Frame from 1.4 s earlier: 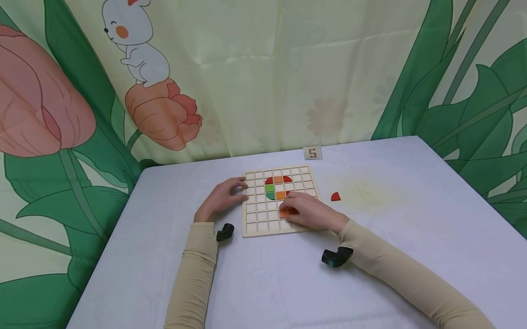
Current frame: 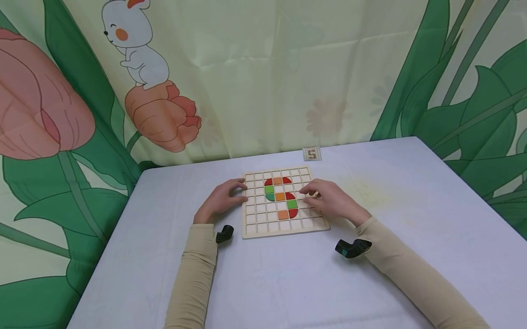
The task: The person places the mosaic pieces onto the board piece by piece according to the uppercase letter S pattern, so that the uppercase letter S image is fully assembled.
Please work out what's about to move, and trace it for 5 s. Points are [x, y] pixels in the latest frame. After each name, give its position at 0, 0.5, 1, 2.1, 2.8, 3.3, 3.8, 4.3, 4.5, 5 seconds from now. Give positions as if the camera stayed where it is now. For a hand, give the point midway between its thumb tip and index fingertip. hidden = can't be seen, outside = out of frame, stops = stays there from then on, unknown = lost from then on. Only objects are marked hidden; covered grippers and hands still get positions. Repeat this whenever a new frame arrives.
red quarter-circle mosaic piece: [335, 198] [335, 198] [335, 198] [333, 196] [334, 198] [333, 196] [331, 195] [328, 194] [320, 195] [282, 211]
right hand: [305, 197] [338, 184] [344, 190] [338, 196] [337, 199] [336, 197] [334, 197] [331, 195] [322, 197] [284, 214]

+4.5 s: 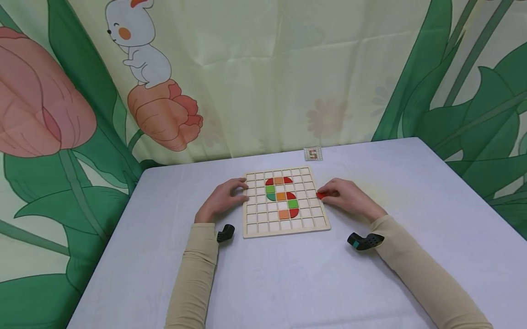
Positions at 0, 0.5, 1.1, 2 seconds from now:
red quarter-circle mosaic piece: [321, 195] [283, 210] [273, 214] [273, 214]
right hand: [323, 197] [285, 213] [274, 218] [274, 218]

